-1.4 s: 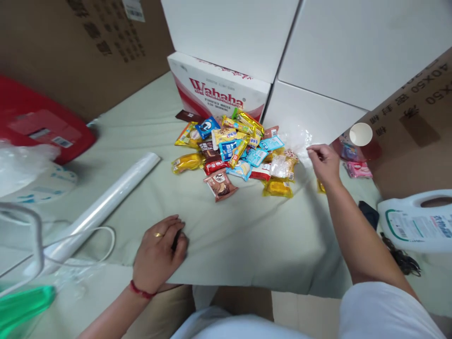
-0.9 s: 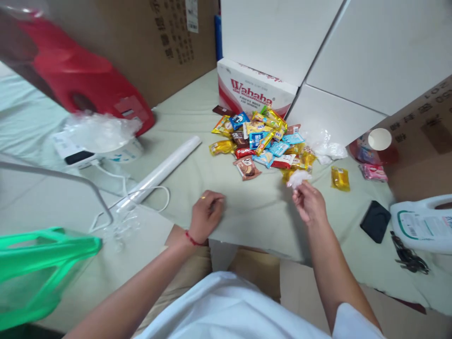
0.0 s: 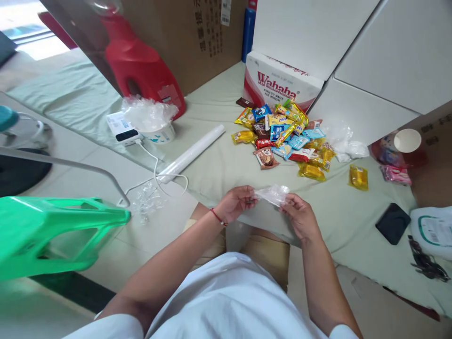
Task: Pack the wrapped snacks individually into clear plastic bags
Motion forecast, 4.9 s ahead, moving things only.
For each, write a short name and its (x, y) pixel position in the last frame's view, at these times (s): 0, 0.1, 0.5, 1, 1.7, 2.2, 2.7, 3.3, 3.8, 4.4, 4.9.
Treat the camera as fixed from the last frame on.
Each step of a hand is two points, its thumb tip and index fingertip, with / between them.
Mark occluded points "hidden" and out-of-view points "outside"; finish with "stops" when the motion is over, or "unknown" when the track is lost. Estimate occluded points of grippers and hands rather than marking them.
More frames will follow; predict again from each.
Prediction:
clear plastic film sheet: (272, 195) (272, 196) (274, 208) (259, 205) (269, 195) (263, 196) (261, 194) (248, 187) (255, 207) (254, 208) (261, 207)
left hand: (258, 194)/(255, 195) (254, 188)/(252, 191) (264, 201)/(268, 204) (251, 184)/(248, 193) (264, 217)/(254, 216) (240, 186)/(235, 188) (209, 175)/(214, 172) (227, 165)/(228, 168) (205, 181)/(202, 176) (249, 195)/(253, 186) (258, 198)/(266, 186)
right hand: (280, 202)/(281, 199) (282, 202)/(284, 199) (290, 202)/(277, 199) (277, 209)/(285, 197) (286, 195)/(280, 196) (291, 198)/(282, 198) (304, 197)/(309, 191) (269, 193)/(263, 192) (271, 253)/(262, 248) (284, 203)/(284, 203) (291, 188)/(296, 186)

